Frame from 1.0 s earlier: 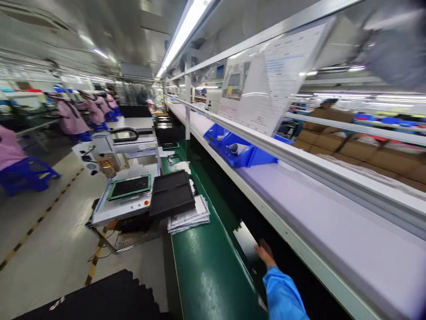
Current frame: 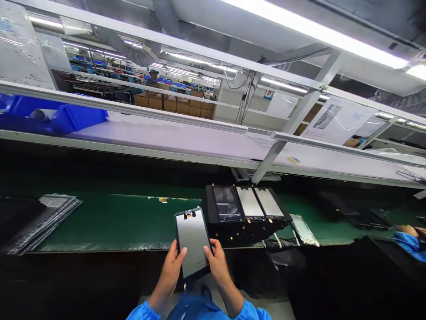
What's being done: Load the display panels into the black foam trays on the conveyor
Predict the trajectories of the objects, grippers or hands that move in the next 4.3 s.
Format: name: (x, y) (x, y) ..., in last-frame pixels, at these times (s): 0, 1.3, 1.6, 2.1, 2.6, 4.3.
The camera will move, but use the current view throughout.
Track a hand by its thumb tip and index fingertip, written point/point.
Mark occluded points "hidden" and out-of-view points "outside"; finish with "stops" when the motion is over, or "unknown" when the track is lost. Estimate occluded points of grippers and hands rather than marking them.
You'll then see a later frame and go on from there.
display panel with silver back: (193, 242) (229, 203) (228, 203) (229, 202) (228, 203) hidden
black foam tray: (67, 292) (67, 292) (67, 292) (67, 292) (67, 292) (182, 231)
left hand: (184, 246)/(184, 238) (219, 205)/(214, 198) (219, 204)/(214, 197) (221, 204)/(218, 195) (222, 207)/(220, 199) unknown
right hand: (204, 245)/(206, 243) (254, 224)/(246, 219) (246, 226)/(238, 219) (243, 224)/(238, 218) (244, 221)/(240, 217) (255, 223)/(253, 216)

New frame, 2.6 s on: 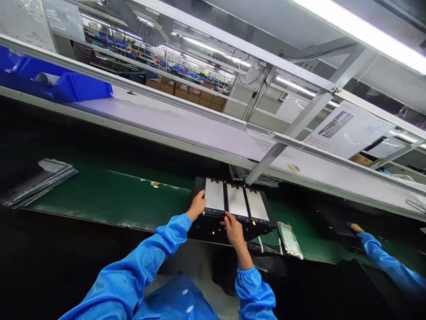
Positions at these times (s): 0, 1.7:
black foam tray: (40, 262) (167, 216)
right hand: (226, 217)/(224, 212) (235, 221)/(236, 213)

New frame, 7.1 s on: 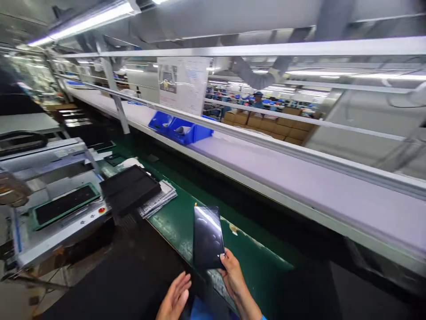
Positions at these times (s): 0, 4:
glossy black display panel: (208, 236) outside
right hand: (221, 257)/(217, 251) outside

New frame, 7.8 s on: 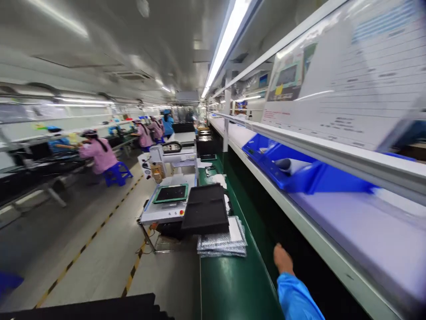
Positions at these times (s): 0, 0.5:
right hand: (277, 252)/(273, 251) outside

